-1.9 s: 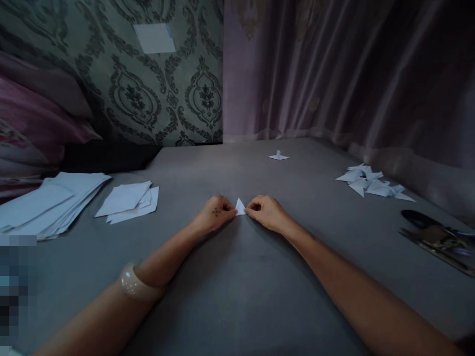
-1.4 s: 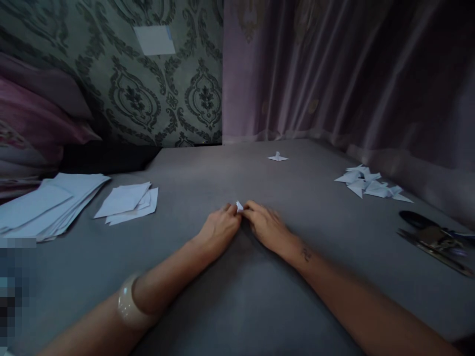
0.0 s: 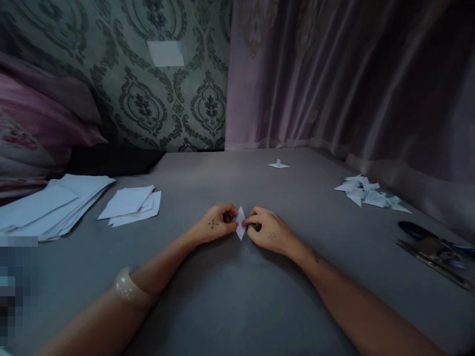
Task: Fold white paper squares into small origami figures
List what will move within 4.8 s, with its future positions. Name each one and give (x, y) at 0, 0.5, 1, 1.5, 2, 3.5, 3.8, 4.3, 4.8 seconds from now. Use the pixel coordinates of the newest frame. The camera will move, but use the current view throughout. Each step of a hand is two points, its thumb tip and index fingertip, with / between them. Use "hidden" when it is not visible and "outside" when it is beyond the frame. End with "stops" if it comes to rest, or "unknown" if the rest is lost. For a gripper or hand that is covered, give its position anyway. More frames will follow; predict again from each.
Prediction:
white origami figure: (240, 223) (239, 223) (239, 219) (238, 219) (239, 221) (242, 209) (240, 215) (239, 215) (239, 205)
left hand: (236, 224)/(237, 220) (240, 220)/(241, 223) (236, 216)/(237, 221) (235, 219)/(233, 223) (230, 222)/(237, 213) (240, 208)/(240, 207) (243, 210)/(244, 209) (242, 210)/(244, 209) (241, 219)/(247, 214)
right hand: (251, 227)/(241, 227) (245, 222)/(241, 221) (243, 218)/(242, 220) (245, 219)/(243, 222) (258, 214)/(250, 207) (257, 211)/(249, 208) (254, 213)/(246, 209) (251, 211)/(246, 210) (246, 211)/(246, 215)

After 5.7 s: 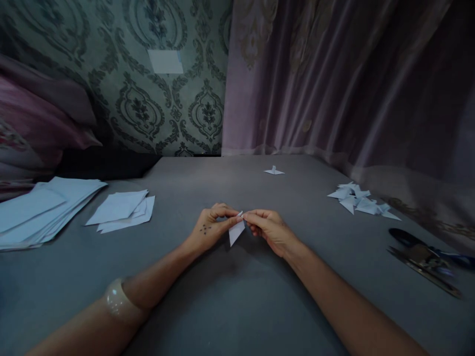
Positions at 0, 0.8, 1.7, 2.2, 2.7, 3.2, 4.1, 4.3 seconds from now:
white origami figure: (237, 228) (237, 231) (235, 227) (238, 222) (237, 218) (237, 225) (234, 224) (233, 225)
left hand: (241, 219)/(244, 219) (243, 222)/(244, 223) (240, 214)/(239, 217) (239, 217)/(236, 217) (234, 213)/(231, 212) (228, 224)/(231, 214) (233, 224)/(234, 216) (230, 221)/(233, 221)

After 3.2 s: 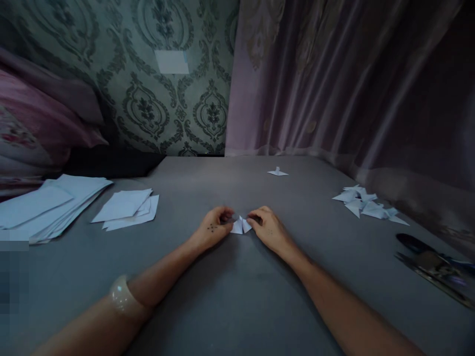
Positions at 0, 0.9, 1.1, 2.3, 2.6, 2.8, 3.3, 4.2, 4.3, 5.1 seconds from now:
white origami figure: (240, 226) (236, 225) (235, 226) (235, 230) (235, 231) (236, 230) (236, 231) (236, 231) (237, 230) (217, 211)
left hand: (231, 225)/(234, 215) (236, 225)/(237, 217) (233, 222)/(236, 222) (237, 222)/(240, 222) (238, 221)/(242, 223) (239, 221)/(242, 223) (239, 221)/(242, 225) (237, 223)/(239, 223) (237, 223)/(237, 224) (203, 206)/(211, 202)
right hand: (250, 219)/(246, 218) (243, 221)/(239, 222) (245, 221)/(242, 219) (240, 218)/(240, 223) (242, 220)/(243, 224) (243, 220)/(245, 225) (246, 223)/(247, 226) (243, 218)/(246, 224) (244, 217)/(245, 223) (237, 224)/(234, 222)

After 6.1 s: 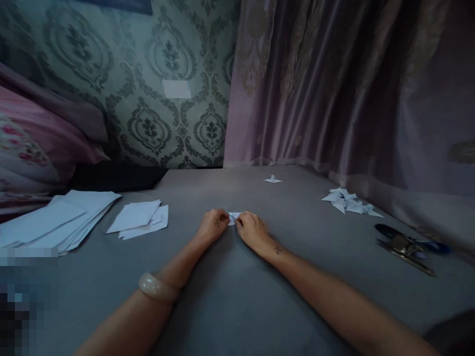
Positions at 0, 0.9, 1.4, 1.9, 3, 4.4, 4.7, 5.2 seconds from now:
white origami figure: (234, 218) (251, 180) stops
left hand: (228, 219)/(230, 219) (224, 211)/(225, 216) (226, 210)/(225, 216) (227, 214)/(226, 217) (102, 211)/(100, 202) (138, 208)/(135, 212) (146, 217)/(134, 213) (149, 224)/(139, 217)
right hand: (238, 222)/(237, 223) (249, 181)/(253, 180) (250, 181)/(254, 181) (247, 223)/(244, 221) (249, 226)/(243, 226) stops

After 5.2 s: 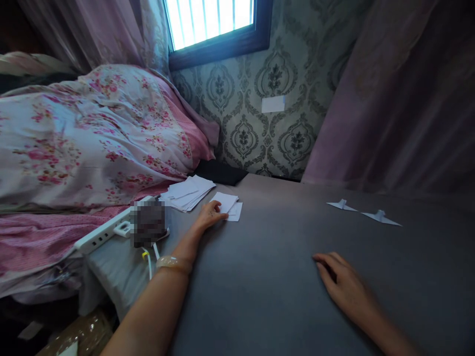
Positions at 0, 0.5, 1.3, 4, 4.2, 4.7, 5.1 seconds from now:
white paper square: (225, 203) (225, 203) (225, 203) (320, 299) (315, 270) (309, 265) (310, 261)
left hand: (226, 215)/(222, 207) (217, 209)/(220, 207) (229, 210)/(221, 203) unknown
right hand: (320, 263)/(311, 260) (319, 264)/(311, 260) (319, 263)/(311, 260) (329, 268)/(319, 257) (328, 259)/(325, 264) (323, 258)/(328, 248) (331, 263)/(328, 247)

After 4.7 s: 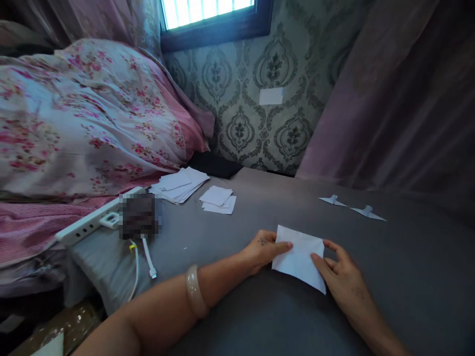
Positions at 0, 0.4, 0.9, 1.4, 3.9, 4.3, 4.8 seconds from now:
white paper square: (300, 257) (300, 254) (300, 253) (298, 255) (305, 236) (307, 252) (302, 249)
left hand: (297, 245)/(296, 250) (286, 240)/(283, 247) (286, 243)/(281, 248) (276, 257)/(291, 250) (301, 242)/(301, 248) (308, 247)/(306, 251) (296, 245)/(295, 253)
right hand: (314, 250)/(318, 241) (321, 255)/(319, 240) (323, 266)/(308, 255) (317, 267)/(307, 261) (331, 260)/(318, 274) (310, 251)/(310, 259) (319, 257)/(319, 247)

